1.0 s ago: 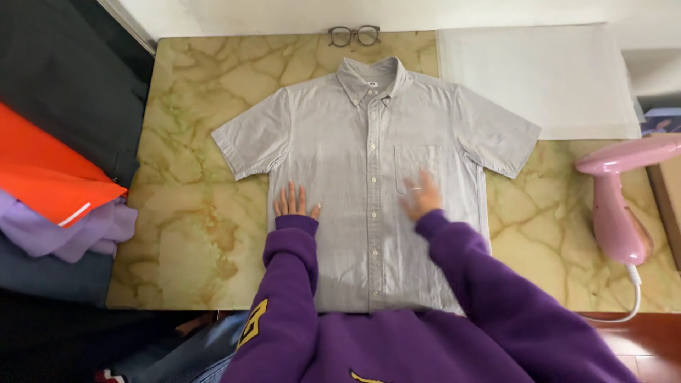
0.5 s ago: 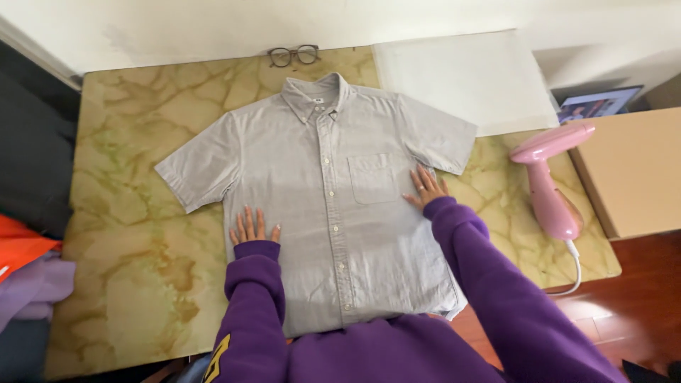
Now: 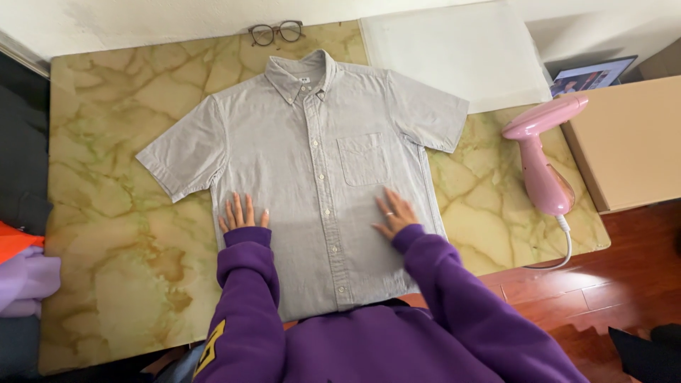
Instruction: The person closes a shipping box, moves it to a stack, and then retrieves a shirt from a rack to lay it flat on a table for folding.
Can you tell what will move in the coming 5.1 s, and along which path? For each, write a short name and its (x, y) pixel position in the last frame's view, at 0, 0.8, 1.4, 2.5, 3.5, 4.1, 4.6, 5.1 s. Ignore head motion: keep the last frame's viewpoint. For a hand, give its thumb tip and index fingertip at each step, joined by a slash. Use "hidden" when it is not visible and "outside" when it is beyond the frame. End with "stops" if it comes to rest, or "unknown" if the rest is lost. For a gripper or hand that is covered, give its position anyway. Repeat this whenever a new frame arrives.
left hand: (267, 214)/(248, 197) (285, 262)/(266, 241) (280, 262)/(264, 243) (270, 283)/(252, 270) (349, 257)/(337, 237) (342, 254)/(337, 236) stops
right hand: (373, 225)/(376, 198) (415, 225)/(421, 204) (393, 249)/(397, 223) (355, 276)/(350, 256) (353, 278)/(349, 256) (354, 279)/(352, 257) (435, 255)/(443, 230) (369, 251)/(365, 231)

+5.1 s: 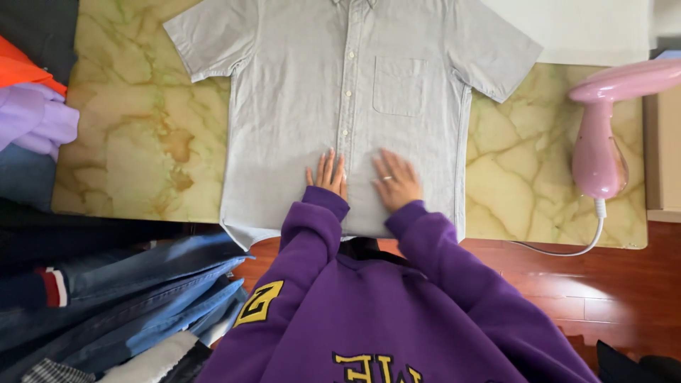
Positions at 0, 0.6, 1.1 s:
right hand: (373, 181)/(374, 158) (392, 184)/(405, 156) (413, 139)/(428, 119)

